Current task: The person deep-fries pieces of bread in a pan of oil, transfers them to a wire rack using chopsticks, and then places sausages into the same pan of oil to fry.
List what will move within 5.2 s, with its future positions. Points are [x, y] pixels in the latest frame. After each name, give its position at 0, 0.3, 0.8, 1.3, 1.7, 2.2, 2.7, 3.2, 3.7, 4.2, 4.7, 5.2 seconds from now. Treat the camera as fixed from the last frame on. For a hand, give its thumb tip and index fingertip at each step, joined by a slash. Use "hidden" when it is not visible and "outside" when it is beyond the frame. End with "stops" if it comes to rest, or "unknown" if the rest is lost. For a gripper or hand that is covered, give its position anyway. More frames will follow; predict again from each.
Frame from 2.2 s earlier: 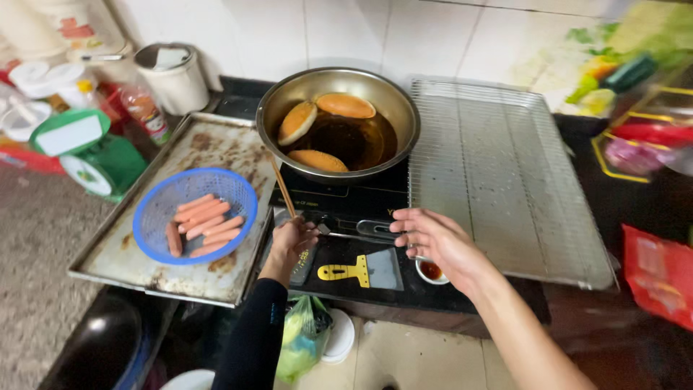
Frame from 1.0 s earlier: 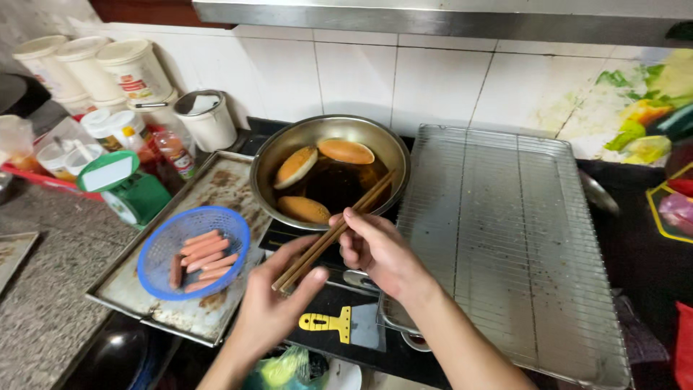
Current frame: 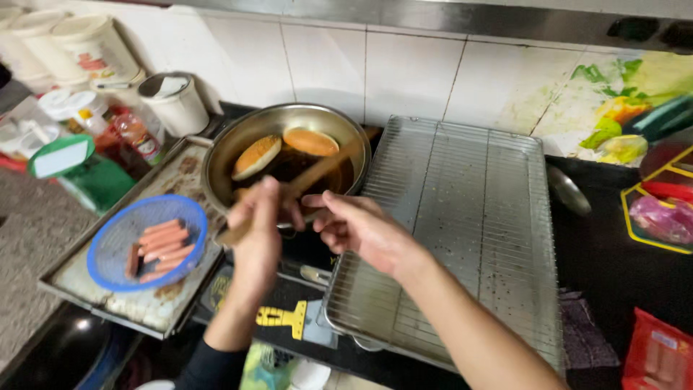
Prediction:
pair of wooden chopsticks: [290, 192] [250, 163] [273, 135] [294, 161] [302, 154] [298, 144] [293, 145] [294, 142] [289, 144] [282, 148] [288, 149] [295, 150]
oval golden fried bread: [311, 141] [311, 141] [311, 141] [311, 141] [306, 143] [308, 136] [309, 134] [312, 112] [306, 111] [298, 114] [304, 115] [308, 118]
left hand: [274, 183]/[298, 197] [235, 150]/[254, 163] [282, 132]/[285, 131] [297, 180]/[288, 170] [290, 171]/[286, 166] [282, 164]/[292, 156] [280, 161]/[296, 154] [286, 154]/[298, 141] [281, 157]/[293, 144] [282, 162]/[287, 144] [288, 163]/[291, 147] [295, 167]/[296, 152]
right hand: [325, 196]/[306, 206] [383, 179]/[367, 190] [399, 152]/[382, 159] [394, 161]/[380, 167] [400, 166]/[386, 171] [404, 173]/[389, 177] [402, 172]/[386, 177] [401, 173]/[385, 177] [410, 165]/[399, 169] [417, 165]/[408, 167] [418, 171]/[408, 174] [424, 169]/[414, 174]

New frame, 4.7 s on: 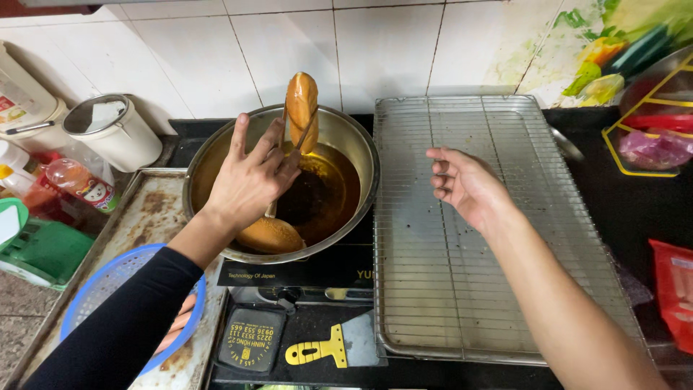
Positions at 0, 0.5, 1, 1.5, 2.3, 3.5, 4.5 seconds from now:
pair of wooden chopsticks: [290, 156] [301, 156] [321, 189] [340, 200] [454, 135] [538, 130] [526, 169]
oval golden fried bread: [302, 113] [303, 116] [305, 142] [313, 154] [431, 92] [512, 119] [518, 126]
left hand: [294, 173]/[294, 153] [305, 176]/[302, 158] [332, 204]/[325, 179] [346, 218]/[344, 192] [452, 176]/[448, 162] [567, 131]/[536, 134] [533, 158]/[519, 175]
right hand: [441, 151]/[429, 156] [445, 147]/[433, 154] [460, 150]/[445, 160] [471, 153]/[458, 164] [559, 118]/[552, 123] [589, 159]/[576, 163] [586, 147]/[576, 151]

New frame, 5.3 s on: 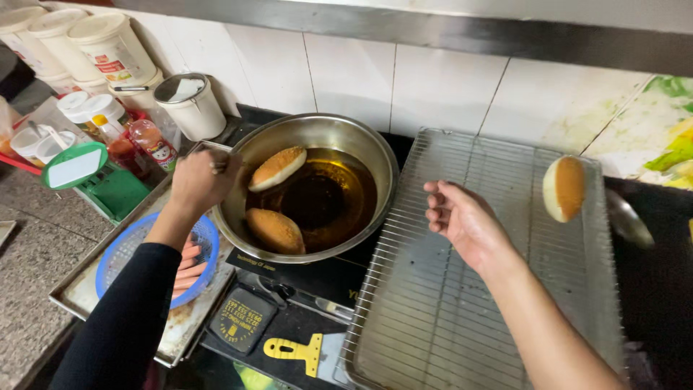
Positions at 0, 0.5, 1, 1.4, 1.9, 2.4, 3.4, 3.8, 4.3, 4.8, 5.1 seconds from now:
pair of wooden chopsticks: [225, 167] [223, 168] [258, 175] [276, 168] [300, 172] [306, 164] [305, 154] [307, 153] [307, 159] [304, 155] [298, 161]
oval golden fried bread: [277, 168] [277, 176] [290, 180] [303, 171] [314, 160] [316, 153] [318, 143] [328, 135] [327, 131] [324, 105] [313, 105]
left hand: [239, 154]/[230, 166] [235, 163]/[234, 171] [271, 180]/[269, 178] [291, 168]/[286, 172] [307, 191]/[301, 182] [302, 197]/[293, 180] [297, 173]/[298, 164] [299, 175]/[312, 160] [294, 181]/[293, 175] [305, 176]/[312, 154] [300, 184]/[302, 157]
right hand: [442, 184]/[429, 190] [417, 172]/[406, 178] [414, 171]/[402, 176] [424, 172]/[412, 176] [439, 175]/[428, 179] [450, 184]/[437, 188] [451, 188]/[439, 191] [442, 189]/[429, 193] [448, 190]/[435, 193] stops

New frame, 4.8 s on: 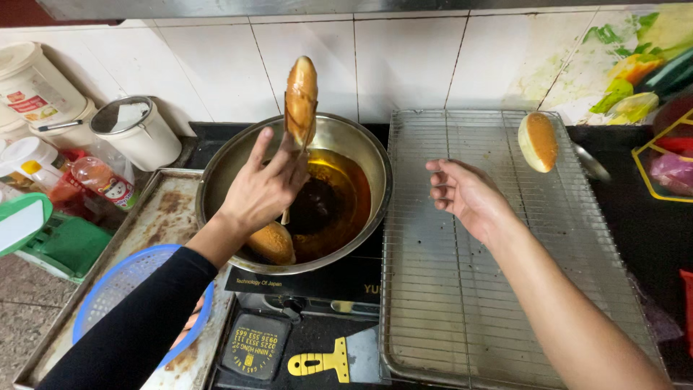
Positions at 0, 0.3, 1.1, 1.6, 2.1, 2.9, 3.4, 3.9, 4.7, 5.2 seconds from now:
pair of wooden chopsticks: [292, 157] [288, 163] [314, 193] [336, 214] [344, 218] [357, 211] [444, 164] [518, 162] [525, 157] [472, 187]
oval golden fried bread: [301, 102] [290, 104] [304, 133] [316, 154] [322, 159] [331, 153] [432, 109] [475, 142] [509, 140] [492, 147]
left hand: [297, 178]/[301, 154] [294, 188]/[291, 159] [322, 224]/[319, 192] [341, 248]/[340, 216] [352, 247]/[350, 218] [370, 237]/[359, 209] [445, 204]/[444, 178] [546, 190]/[532, 173] [539, 166]/[530, 171] [478, 185]/[462, 193]
right hand: [442, 164]/[429, 170] [442, 165]/[428, 171] [456, 172]/[444, 181] [471, 186]/[459, 195] [479, 184]/[465, 192] [491, 179]/[478, 187] [561, 160]/[548, 165] [646, 190]/[632, 191] [616, 184]/[604, 187] [584, 170]/[572, 175]

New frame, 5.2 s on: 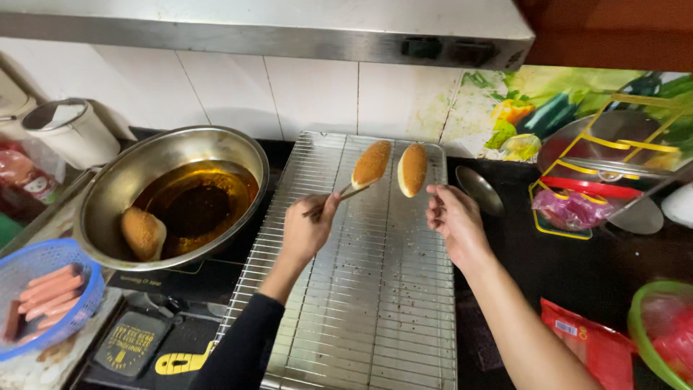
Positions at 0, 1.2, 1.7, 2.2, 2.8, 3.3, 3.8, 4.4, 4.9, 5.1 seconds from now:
pair of wooden chopsticks: [338, 197] [83, 236] [102, 216] [113, 196] [152, 182] [180, 183] [188, 171] [177, 170] [161, 163] [160, 170]
oval golden fried bread: [143, 233] [123, 228] [136, 210] [148, 191] [169, 173] [192, 169] [189, 165] [189, 146] [171, 136] [174, 141]
left hand: [339, 195]/[333, 202] [87, 223]/[79, 239] [102, 208]/[104, 215] [121, 193]/[124, 197] [155, 178]/[159, 179] [188, 204]/[177, 196] [181, 193]/[178, 188] [169, 188]/[173, 178] [167, 180]/[171, 159] [170, 186]/[172, 167]
right hand: [439, 188]/[430, 192] [250, 162]/[242, 171] [250, 158]/[241, 167] [272, 166]/[265, 171] [297, 169]/[289, 174] [311, 181]/[304, 185] [313, 190]/[306, 196] [308, 187]/[302, 192] stops

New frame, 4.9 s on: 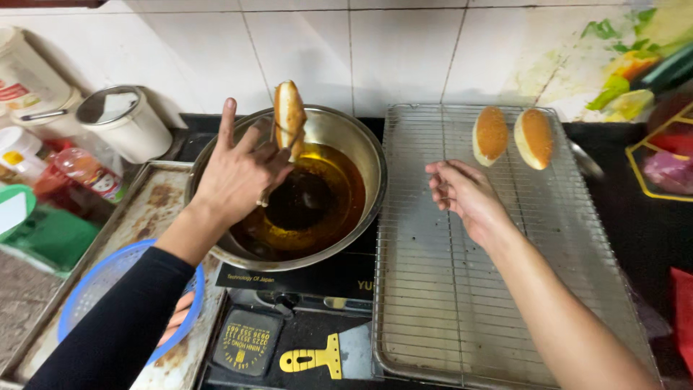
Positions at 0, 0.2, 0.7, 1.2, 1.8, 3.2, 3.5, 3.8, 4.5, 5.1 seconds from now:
pair of wooden chopsticks: [277, 152] [280, 160] [290, 173] [298, 179] [305, 181] [314, 176] [316, 173] [324, 171] [468, 149] [482, 129]
oval golden fried bread: [288, 119] [295, 126] [301, 141] [307, 148] [312, 148] [320, 140] [321, 139] [325, 129] [446, 130] [436, 135]
left hand: [286, 171]/[286, 146] [293, 178]/[290, 155] [303, 189]/[300, 165] [313, 196]/[306, 172] [320, 196]/[311, 175] [330, 189]/[321, 165] [331, 189]/[323, 163] [333, 187]/[327, 169] [488, 180]/[472, 163] [503, 135]/[490, 127]
right hand: [440, 166]/[429, 173] [440, 167]/[427, 171] [452, 169]/[440, 177] [460, 169]/[448, 176] [460, 166]/[447, 174] [457, 162]/[444, 170] [459, 161]/[445, 170] [464, 158]/[452, 167] [586, 164]/[574, 168] [586, 186]/[570, 190]

